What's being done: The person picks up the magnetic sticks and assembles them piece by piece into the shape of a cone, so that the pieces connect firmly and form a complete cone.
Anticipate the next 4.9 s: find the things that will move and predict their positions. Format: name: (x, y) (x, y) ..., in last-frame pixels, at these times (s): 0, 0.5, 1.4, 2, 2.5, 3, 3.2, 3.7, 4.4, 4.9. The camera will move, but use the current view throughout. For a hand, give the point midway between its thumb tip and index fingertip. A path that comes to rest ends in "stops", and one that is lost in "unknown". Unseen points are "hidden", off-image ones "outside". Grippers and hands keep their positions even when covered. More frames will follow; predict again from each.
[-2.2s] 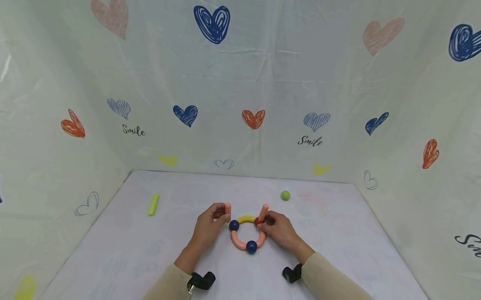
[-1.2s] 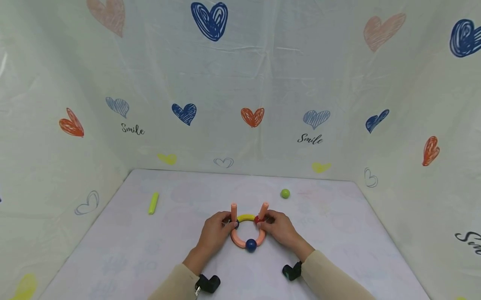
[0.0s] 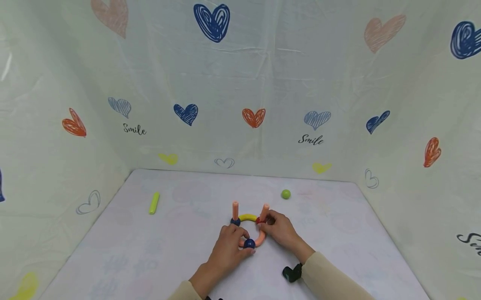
straight pink magnetic stick: (235, 210) (239, 202) (249, 198) stops
straight pink magnetic stick: (265, 212) (265, 216) (262, 222) stops
lime green magnetic stick: (154, 203) (154, 203) (154, 203) (154, 203) (154, 203) (154, 203) (154, 201) (154, 199) (161, 200) (165, 202)
left hand: (249, 249) (239, 241) (232, 230) (232, 229) (220, 219) (189, 200) (172, 196) (150, 199) (157, 202) (158, 202)
right hand: (257, 224) (258, 228) (257, 234) stops

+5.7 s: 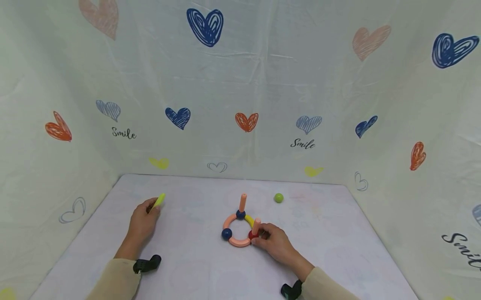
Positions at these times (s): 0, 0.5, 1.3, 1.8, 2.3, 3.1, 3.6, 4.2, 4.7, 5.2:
lime green magnetic stick: (159, 203) (165, 201) (200, 210) (220, 220) (226, 222) (228, 222) (226, 224) stops
left hand: (151, 204) (159, 201) (197, 212) (217, 222) (224, 225) (227, 232) (226, 235) stops
right hand: (251, 239) (250, 239) (250, 239) (250, 239) (250, 239) (251, 240) (250, 242) (264, 225) (280, 200) (279, 198)

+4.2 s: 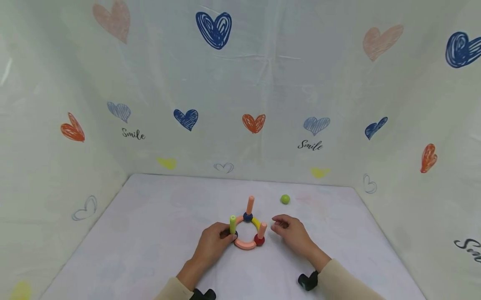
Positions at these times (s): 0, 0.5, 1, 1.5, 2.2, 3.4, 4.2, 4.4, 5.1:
green magnetic ball: (285, 199) (285, 199) (284, 199) (284, 200) (270, 191) (254, 195) (248, 203) stops
right hand: (270, 226) (287, 201) (285, 199) (284, 201) (268, 192) (251, 196) (245, 205) (244, 206) (243, 209)

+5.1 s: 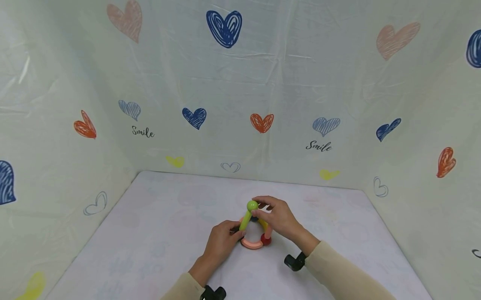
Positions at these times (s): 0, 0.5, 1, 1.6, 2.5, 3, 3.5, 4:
straight pink magnetic stick: (268, 232) (268, 232) (268, 232) (270, 230) (264, 224) stops
left hand: (241, 231) (241, 231) (244, 224) (251, 206) (254, 208) (257, 210) (255, 212) (242, 235)
right hand: (249, 209) (249, 210) (256, 206) (266, 224) (260, 231) (260, 231) (259, 231) (264, 239)

